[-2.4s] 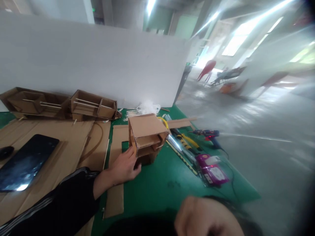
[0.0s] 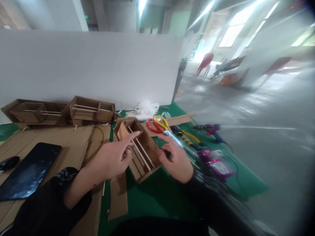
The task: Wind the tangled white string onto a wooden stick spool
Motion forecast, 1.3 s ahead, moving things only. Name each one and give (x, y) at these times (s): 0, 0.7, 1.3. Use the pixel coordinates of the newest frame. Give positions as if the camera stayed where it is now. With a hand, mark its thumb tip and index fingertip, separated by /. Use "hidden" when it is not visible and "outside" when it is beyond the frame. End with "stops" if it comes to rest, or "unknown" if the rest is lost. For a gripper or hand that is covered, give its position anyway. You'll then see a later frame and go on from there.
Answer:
cardboard box model with wooden sticks: (139, 149) (164, 150) (141, 148)
left hand: (129, 151)/(139, 133) (143, 158)/(145, 138) (131, 141)/(126, 151)
right hand: (162, 151)/(157, 136) (154, 125)/(151, 127) (165, 104)/(160, 100)

